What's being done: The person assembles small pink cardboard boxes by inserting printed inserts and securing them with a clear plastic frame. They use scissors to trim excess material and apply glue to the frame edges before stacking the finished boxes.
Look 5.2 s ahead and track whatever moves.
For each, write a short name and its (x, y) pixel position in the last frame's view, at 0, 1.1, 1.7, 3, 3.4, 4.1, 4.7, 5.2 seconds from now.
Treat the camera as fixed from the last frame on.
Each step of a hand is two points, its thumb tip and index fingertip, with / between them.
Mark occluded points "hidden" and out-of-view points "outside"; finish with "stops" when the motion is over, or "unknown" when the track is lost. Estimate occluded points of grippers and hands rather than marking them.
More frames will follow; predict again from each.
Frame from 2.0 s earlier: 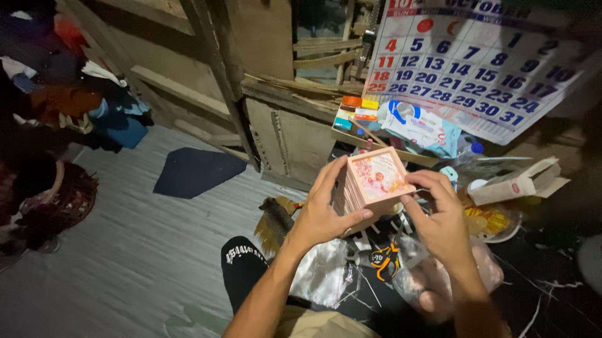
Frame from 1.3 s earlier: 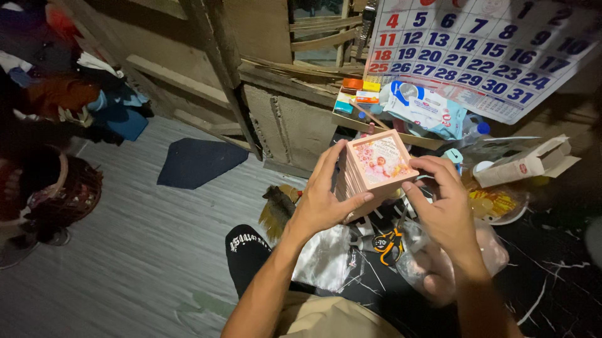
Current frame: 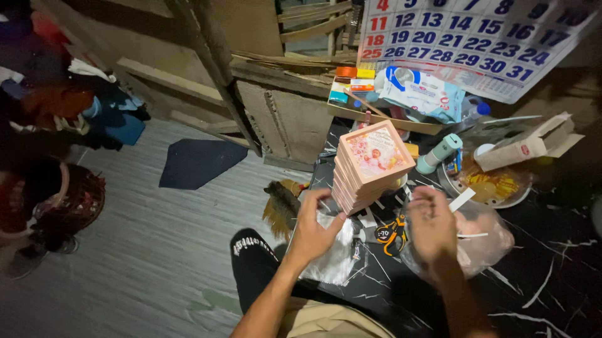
orange and black scissors: (393, 232) (393, 232) (393, 232) (393, 256) (396, 253) (400, 255) (408, 258) (401, 252)
E-7000 glue tube: (376, 234) (376, 234) (376, 234) (373, 240) (376, 237) (381, 245) (386, 249) (377, 241)
left hand: (342, 216)/(328, 192) (362, 249)/(353, 224) (367, 250)/(359, 230) (370, 245)/(363, 228) (372, 239)/(364, 223) (365, 223)/(367, 223) (366, 224)/(367, 223) (375, 234)/(367, 213)
right hand: (411, 205)/(418, 188) (381, 250)/(392, 227) (386, 272)/(380, 227) (386, 269)/(388, 230) (390, 268)/(390, 226) (393, 266)/(387, 231) (392, 269)/(386, 233) (384, 265)/(383, 232)

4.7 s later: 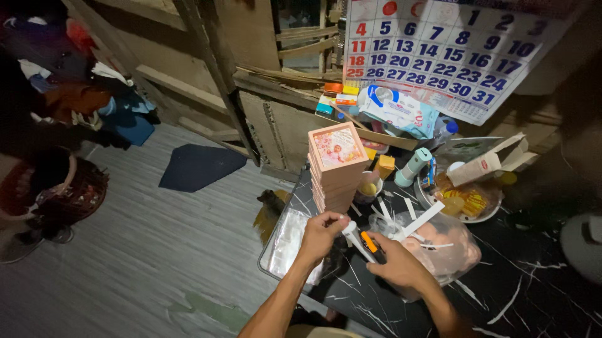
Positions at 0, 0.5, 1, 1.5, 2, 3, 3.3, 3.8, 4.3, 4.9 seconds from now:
orange and black scissors: (373, 246) (368, 240) (378, 234) (369, 236) (376, 230) (375, 230) (374, 229) (385, 217) (372, 210) (379, 208)
E-7000 glue tube: (359, 242) (352, 234) (348, 231) (350, 231) (350, 231) (355, 232) (355, 232) (354, 238) (346, 241) (342, 241)
left hand: (346, 221)/(347, 221) (353, 230)/(349, 212) (349, 228)/(345, 211) (351, 231)/(346, 209) (350, 234)/(343, 208) (356, 234)/(352, 214) (354, 233)/(351, 211) (345, 230)/(339, 208) (342, 223)/(349, 214) (337, 221)/(354, 214)
right hand: (368, 266)/(366, 232) (361, 261)/(363, 232) (362, 253)/(377, 219) (360, 256)/(366, 222) (361, 248)/(371, 216) (361, 248)/(371, 217) (361, 245)/(369, 218) (377, 235)/(376, 221) (380, 220)/(374, 209) (379, 219)/(370, 223)

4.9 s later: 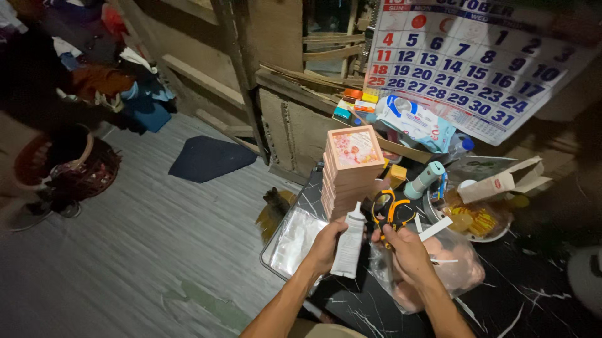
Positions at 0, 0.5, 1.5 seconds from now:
orange and black scissors: (389, 215) (391, 219) (368, 224)
E-7000 glue tube: (349, 245) (360, 244) (361, 255)
right hand: (387, 227)/(377, 230) (375, 240)/(376, 229) (354, 246)/(354, 225)

